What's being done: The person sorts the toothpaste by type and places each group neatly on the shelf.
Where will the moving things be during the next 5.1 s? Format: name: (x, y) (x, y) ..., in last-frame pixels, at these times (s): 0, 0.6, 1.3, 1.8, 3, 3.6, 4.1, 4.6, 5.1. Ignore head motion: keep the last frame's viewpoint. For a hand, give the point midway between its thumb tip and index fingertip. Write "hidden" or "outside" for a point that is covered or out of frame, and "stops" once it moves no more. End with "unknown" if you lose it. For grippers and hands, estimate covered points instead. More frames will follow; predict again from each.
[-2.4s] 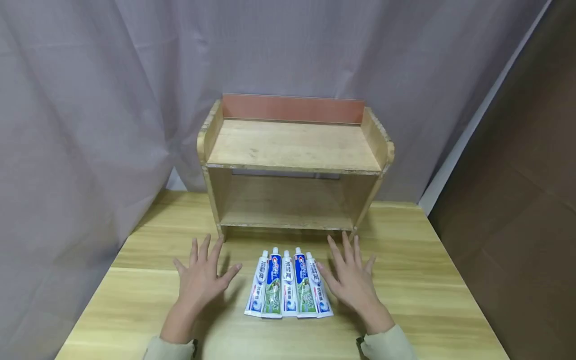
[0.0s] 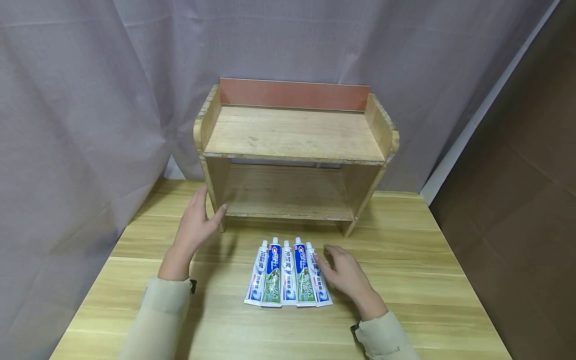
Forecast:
white toothpaste tube: (317, 276) (317, 276) (317, 276) (317, 275) (319, 275) (319, 275) (319, 273) (320, 270) (322, 265)
right hand: (329, 251) (325, 265) (324, 267) (324, 268) (325, 265) (325, 265) (325, 263) (327, 259) (328, 255)

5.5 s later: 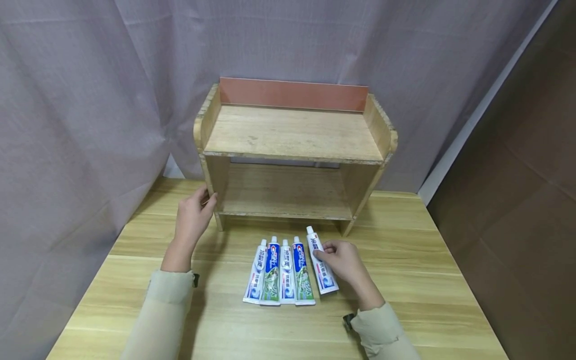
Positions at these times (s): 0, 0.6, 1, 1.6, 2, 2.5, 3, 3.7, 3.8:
white toothpaste tube: (320, 261) (320, 257) (319, 257) (323, 250) (328, 237) (331, 216) (334, 194) (338, 168) (338, 163)
right hand: (327, 251) (326, 247) (326, 247) (328, 240) (334, 227) (337, 207) (341, 184) (345, 160) (345, 154)

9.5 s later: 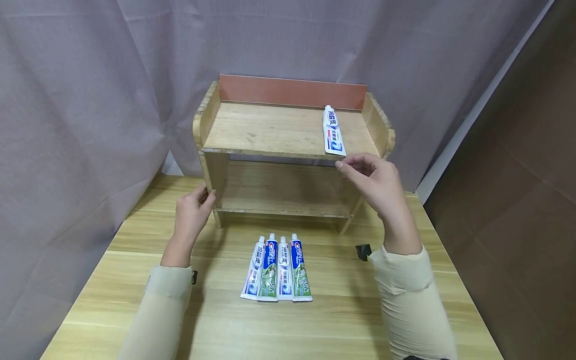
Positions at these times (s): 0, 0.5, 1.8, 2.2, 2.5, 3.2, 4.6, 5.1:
right hand: (349, 165) (344, 177) (313, 248) (309, 250) (307, 252) (306, 259) stops

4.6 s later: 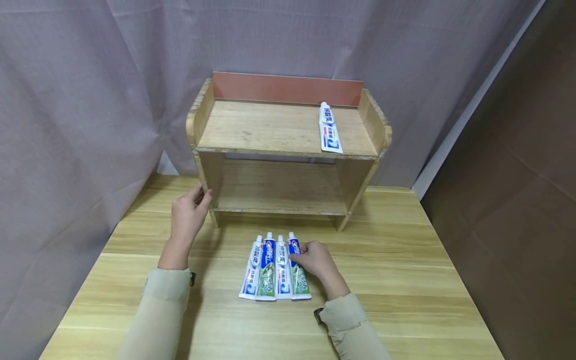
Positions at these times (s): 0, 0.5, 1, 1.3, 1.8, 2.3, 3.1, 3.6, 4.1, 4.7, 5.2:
blue and green toothpaste tube: (297, 267) (297, 267) (297, 267) (298, 266) (297, 264) (298, 262) (298, 261) (300, 251) (300, 243) (301, 232) (303, 223)
right hand: (304, 258) (304, 258) (304, 258) (305, 257) (306, 255) (307, 254) (306, 251) (309, 244) (309, 235) (310, 224) (312, 215)

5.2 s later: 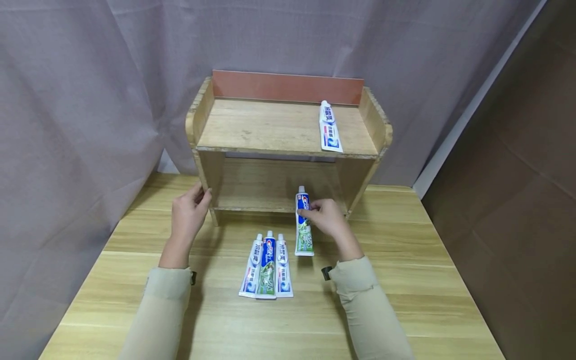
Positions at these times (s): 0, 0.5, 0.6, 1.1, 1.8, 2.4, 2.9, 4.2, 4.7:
blue and green toothpaste tube: (303, 222) (304, 216) (305, 214) (305, 207) (307, 192) (306, 188) stops
right hand: (312, 214) (313, 208) (314, 207) (314, 200) (317, 173) (315, 169) (317, 168) stops

